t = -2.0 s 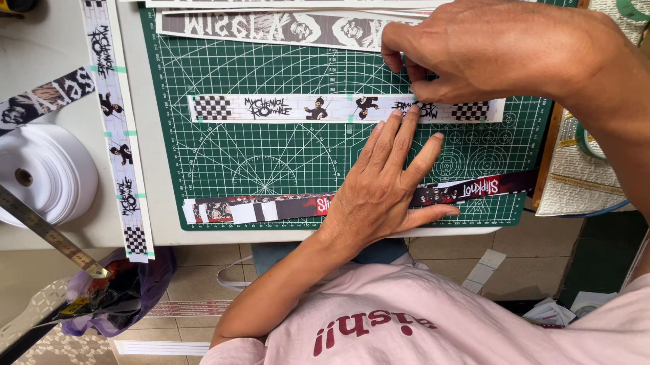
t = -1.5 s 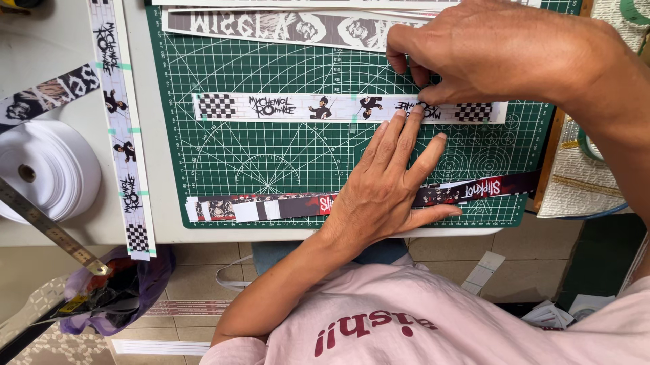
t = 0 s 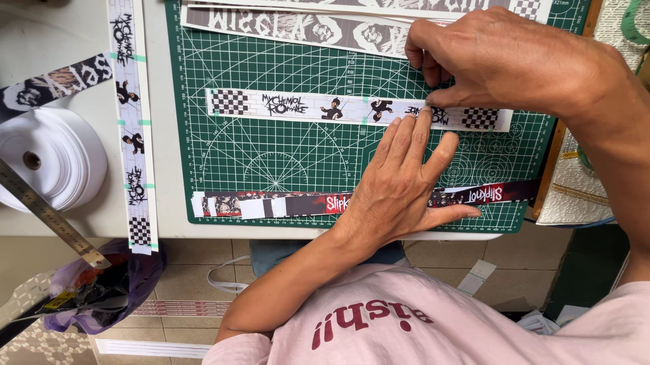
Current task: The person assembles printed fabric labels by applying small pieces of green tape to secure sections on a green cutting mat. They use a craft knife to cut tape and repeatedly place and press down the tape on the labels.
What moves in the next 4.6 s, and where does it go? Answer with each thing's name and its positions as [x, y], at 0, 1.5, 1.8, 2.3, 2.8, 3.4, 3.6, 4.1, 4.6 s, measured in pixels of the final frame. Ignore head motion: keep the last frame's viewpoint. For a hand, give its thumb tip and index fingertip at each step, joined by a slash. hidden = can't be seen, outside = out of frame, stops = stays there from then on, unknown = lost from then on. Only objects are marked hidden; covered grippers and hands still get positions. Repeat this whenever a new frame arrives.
small green tape piece: [428, 104] [427, 100] [442, 100] stops
right hand: [430, 97]/[427, 56] [432, 96]/[431, 52] [447, 89]/[445, 55] [475, 126]/[454, 101] [472, 124]/[444, 98] [462, 131]/[442, 100] [467, 134]/[444, 103] [459, 118]/[445, 102] [458, 116]/[443, 101]

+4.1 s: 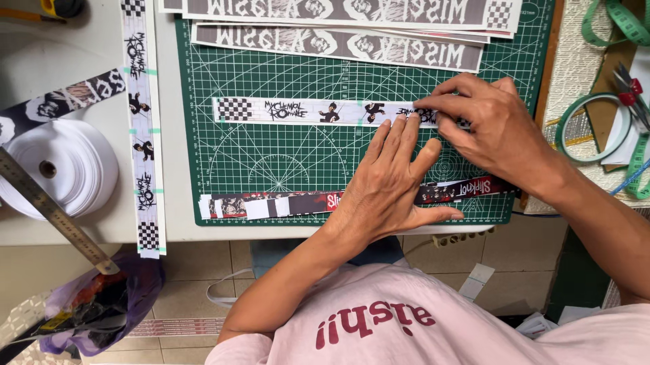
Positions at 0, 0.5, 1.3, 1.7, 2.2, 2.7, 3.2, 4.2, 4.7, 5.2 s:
small green tape piece: hidden hidden [427, 122] [431, 206] [429, 239] [460, 257] [439, 245] [434, 105] [424, 107] [421, 113]
small green tape piece: hidden hidden hidden [407, 203] [412, 247] [394, 230] [374, 211] [409, 153] [409, 141] [408, 141]
small green tape piece: hidden hidden hidden hidden hidden hidden hidden [371, 166] [372, 152] [371, 153]
left hand: [463, 216]/[431, 138] [464, 216]/[432, 136] [453, 208]/[421, 116] [441, 274]/[408, 195] [441, 301]/[411, 241] [400, 249]/[362, 219] [426, 254]/[394, 224] [413, 181]/[398, 155] [413, 181]/[397, 147] [413, 182]/[396, 147]
right hand: [438, 120]/[424, 107] [437, 119]/[423, 106] [452, 128]/[446, 112] [480, 160]/[476, 144] [443, 249]/[465, 219] [472, 250]/[516, 236] [446, 241]/[481, 230] [439, 100]/[445, 86] [428, 101]/[436, 84] [425, 101]/[432, 83]

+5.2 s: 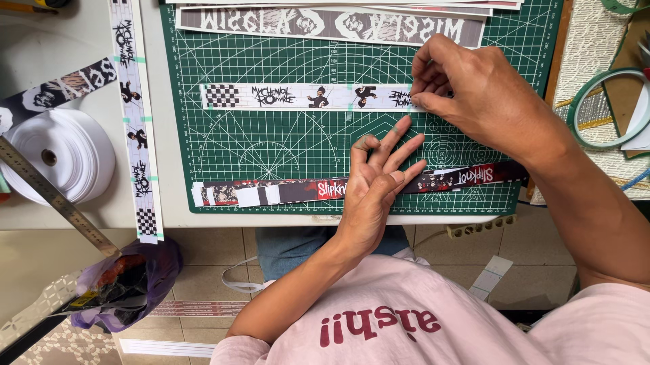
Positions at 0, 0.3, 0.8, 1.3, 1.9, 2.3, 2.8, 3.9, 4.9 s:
small green tape piece: [411, 103] [410, 104] [408, 107] [404, 110] [406, 108] hidden hidden hidden [374, 148]
small green tape piece: [397, 133] [397, 132] [398, 133] [395, 136] [372, 150] [361, 155] [362, 157] [326, 183] [305, 183]
small green tape piece: [360, 146] [360, 145] [360, 146] [366, 159] [346, 179] [335, 183] [336, 182] [304, 210] hidden
left hand: [401, 175]/[385, 139] [400, 175]/[384, 140] [400, 175]/[385, 142] [412, 189]/[391, 153] [382, 209]/[367, 175] [361, 215]/[355, 180] [357, 214]/[356, 178] [318, 247]/[326, 203] [317, 279]/[305, 225]
right hand: [415, 91]/[422, 72] [415, 95]/[423, 69] [411, 93]/[419, 69] [406, 96]/[416, 74] [408, 103]/[418, 84] [410, 103]/[419, 86] [407, 108]/[416, 85] [409, 107]/[417, 91] [339, 189]/[346, 169]

